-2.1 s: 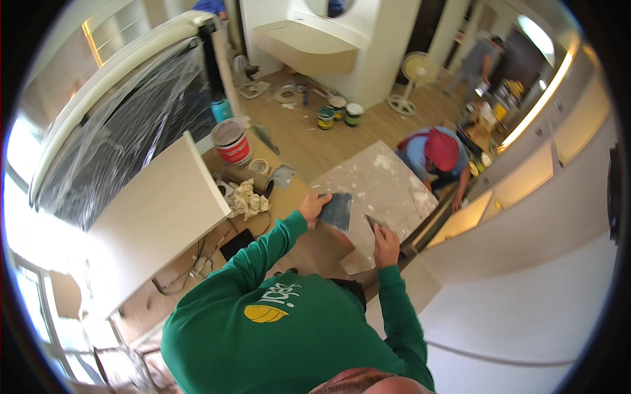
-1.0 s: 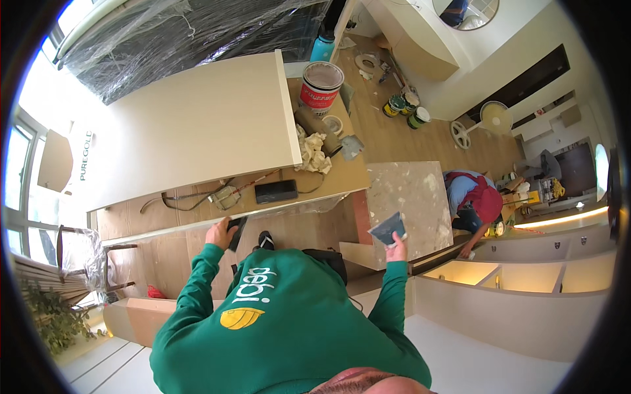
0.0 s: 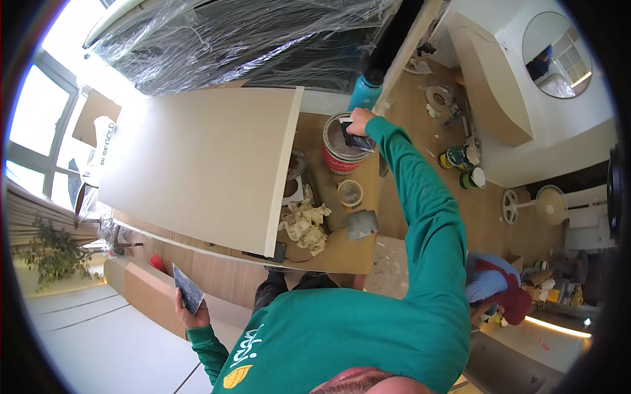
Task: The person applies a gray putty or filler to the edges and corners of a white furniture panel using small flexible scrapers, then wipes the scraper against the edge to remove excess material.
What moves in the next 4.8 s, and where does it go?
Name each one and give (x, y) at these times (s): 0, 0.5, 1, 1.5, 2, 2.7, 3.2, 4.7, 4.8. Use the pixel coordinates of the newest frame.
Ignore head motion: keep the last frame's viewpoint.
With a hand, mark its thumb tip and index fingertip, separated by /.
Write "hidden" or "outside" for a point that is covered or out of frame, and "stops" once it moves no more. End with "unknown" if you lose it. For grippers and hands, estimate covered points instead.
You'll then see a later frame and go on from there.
metal scraper with black grip: (188, 290) (196, 290) (203, 292) (214, 265) (323, 160) (290, 160) (247, 225) (334, 154) (347, 154)
metal scraper with pale grip: (357, 136) (343, 142) (350, 142) (368, 127) (397, 127) (374, 149) (358, 134) (423, 115) (430, 122)
left hand: (176, 290)/(180, 283) (183, 290)/(186, 282) (188, 295)/(190, 287) (196, 263)/(202, 253) (302, 143)/(315, 144) (280, 146)/(290, 147) (235, 214)/(243, 219) (317, 138)/(325, 141) (332, 135)/(340, 139)
right hand: (348, 130)/(354, 127) (334, 135)/(338, 132) (341, 137)/(348, 132) (362, 122)/(365, 121) (407, 125)/(397, 114) (393, 157)/(379, 146) (349, 130)/(352, 128) (425, 104)/(419, 100) (434, 111)/(426, 103)

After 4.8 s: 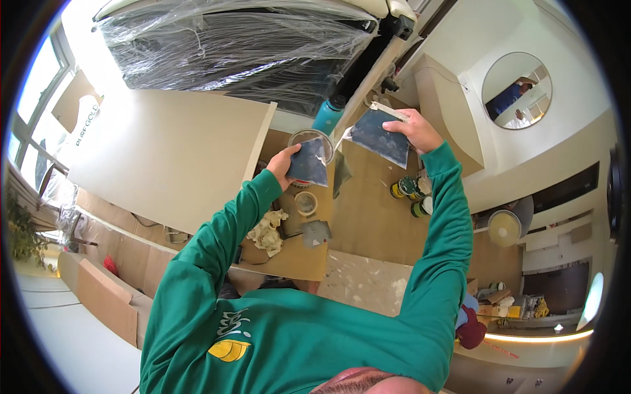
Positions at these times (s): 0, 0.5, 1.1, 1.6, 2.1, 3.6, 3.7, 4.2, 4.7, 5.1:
metal scraper with black grip: (309, 163) (321, 179) (273, 238) (299, 260) (283, 267) (356, 302) (349, 305) (335, 311) (340, 272) (340, 281)
metal scraper with pale grip: (381, 135) (368, 195) (315, 266) (363, 296) (359, 292) (395, 304) (392, 305) (385, 295) (369, 320) (361, 340)
left hand: (297, 145)/(304, 150) (314, 152)/(323, 161) (268, 206)/(286, 217) (295, 230)/(311, 243) (282, 244)/(297, 255) (355, 284)/(363, 291) (352, 284)/(361, 291) (331, 290)/(346, 292) (318, 259)/(330, 248) (323, 267)/(334, 258)
right hand: (384, 125)/(378, 121) (383, 206)/(376, 187) (327, 296)/(296, 265) (372, 326)/(343, 301) (363, 316)/(340, 295) (393, 320)/(389, 310) (389, 321)/(384, 311) (387, 310)/(380, 296) (378, 335)/(391, 311) (366, 348)/(379, 324)

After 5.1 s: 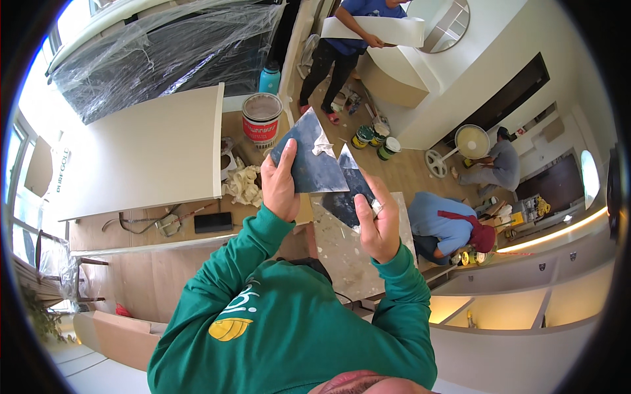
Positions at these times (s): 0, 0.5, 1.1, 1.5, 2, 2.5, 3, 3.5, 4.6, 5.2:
metal scraper with black grip: (311, 156) (313, 158) (312, 155) (312, 152) (313, 150) (319, 153) (318, 183) (302, 160) (331, 198) (300, 196)
metal scraper with pale grip: (350, 192) (350, 211) (352, 203) (361, 197) (356, 207) (353, 191) (360, 164) (368, 186) (366, 185) (325, 225)
left hand: (290, 143)/(298, 140) (294, 143)/(300, 139) (292, 143)/(301, 142) (292, 138)/(302, 137) (291, 138)/(299, 135) (301, 138)/(315, 134) (332, 193)/(330, 197) (274, 151)/(280, 142) (325, 188)/(321, 189) (294, 178)/(307, 180)
right hand: (359, 197)/(357, 168) (358, 207)/(352, 182) (363, 203)/(355, 175) (375, 206)/(368, 178) (369, 206)/(360, 182) (362, 183)/(353, 190) (377, 162)/(374, 154) (381, 193)/(378, 186) (366, 198)/(380, 185) (329, 239)/(321, 237)

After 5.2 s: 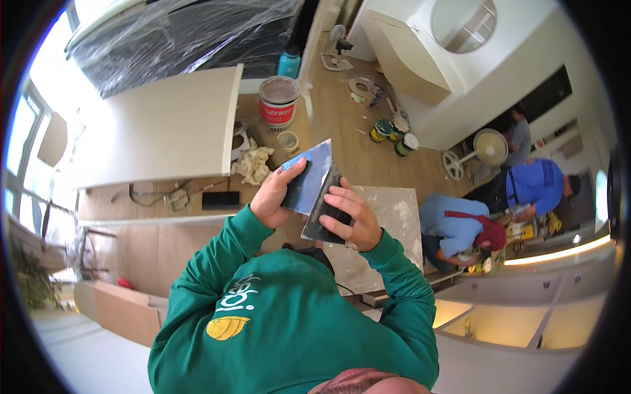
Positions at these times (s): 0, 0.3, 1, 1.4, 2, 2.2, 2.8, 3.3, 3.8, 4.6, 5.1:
metal scraper with black grip: (307, 177) (285, 195) (179, 221) (185, 268) (184, 305) (182, 300) (178, 288) (190, 297) (180, 226) (192, 205) (216, 215)
metal scraper with pale grip: (328, 209) (328, 186) (271, 132) (243, 120) (242, 125) (242, 126) (241, 130) (256, 125) (275, 120) (241, 183) (255, 192)
left hand: (302, 158)/(315, 162) (277, 177)/(290, 176) (165, 212)/(172, 208) (170, 268)/(173, 260) (169, 306)/(173, 296) (166, 300)/(169, 290) (163, 287)/(167, 276) (176, 298)/(179, 289) (163, 224)/(170, 215) (181, 184)/(195, 179) (204, 193)/(216, 188)
right hand: (331, 224)/(323, 220) (337, 202)/(325, 190) (278, 138)/(273, 132) (247, 118)/(250, 115) (235, 125)/(238, 122) (236, 125)/(239, 122) (242, 127)/(245, 124) (237, 126)/(239, 124) (272, 115)/(272, 114) (265, 206)/(232, 193) (278, 224)/(239, 208)

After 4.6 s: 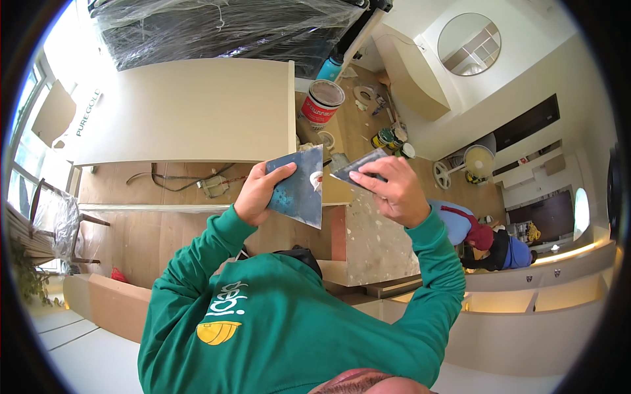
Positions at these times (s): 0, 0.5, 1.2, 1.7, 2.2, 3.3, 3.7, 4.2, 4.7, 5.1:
metal scraper with black grip: (297, 186) (332, 196) (353, 188) (294, 132) (272, 108) (272, 91) (276, 93) (287, 84) (283, 97) (275, 103)
metal scraper with pale grip: (361, 169) (394, 176) (410, 181) (360, 127) (318, 111) (341, 97) (338, 91) (334, 106) (384, 97) (303, 118)
left hand: (292, 164)/(298, 162) (329, 174)/(332, 172) (353, 164)/(352, 164) (290, 110)/(300, 115) (272, 87)/(280, 89) (263, 68)/(277, 73) (267, 70)/(282, 76) (262, 89)/(267, 81) (260, 74)/(279, 87) (274, 79)/(290, 87)
right hand: (376, 189)/(357, 176) (402, 201)/(383, 187) (421, 203)/(402, 191) (369, 154)/(350, 131) (332, 133)/(306, 112) (348, 123)/(327, 99) (345, 114)/(329, 94) (363, 99)/(360, 96) (376, 113)/(394, 83) (298, 144)/(275, 132)

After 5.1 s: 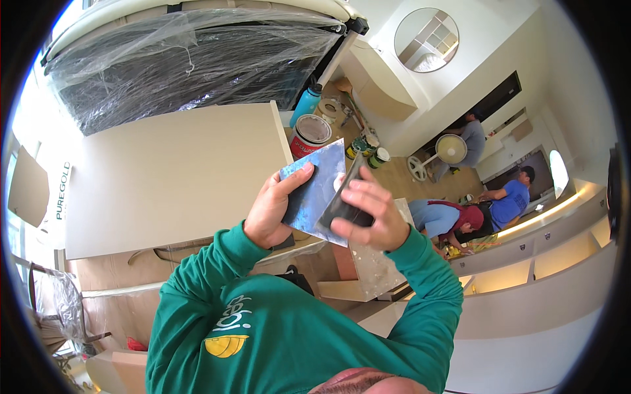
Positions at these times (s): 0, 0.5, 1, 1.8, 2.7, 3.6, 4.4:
metal scraper with black grip: (313, 188) (311, 176) (308, 180) (313, 178) (317, 179) (322, 174) (329, 163)
metal scraper with pale grip: (347, 202) (364, 178) (365, 174) (371, 187) (368, 174) (405, 170) (362, 209)
left hand: (309, 164)/(321, 165) (310, 153)/(315, 160) (303, 154)/(308, 161) (312, 150)/(319, 157) (320, 157)/(318, 160) (302, 150)/(316, 151) (308, 139)/(317, 143)
right hand: (342, 223)/(331, 227) (382, 203)/(351, 193) (375, 205)/(347, 193) (382, 215)/(354, 205) (383, 202)/(354, 186) (404, 195)/(405, 168) (363, 214)/(367, 177)

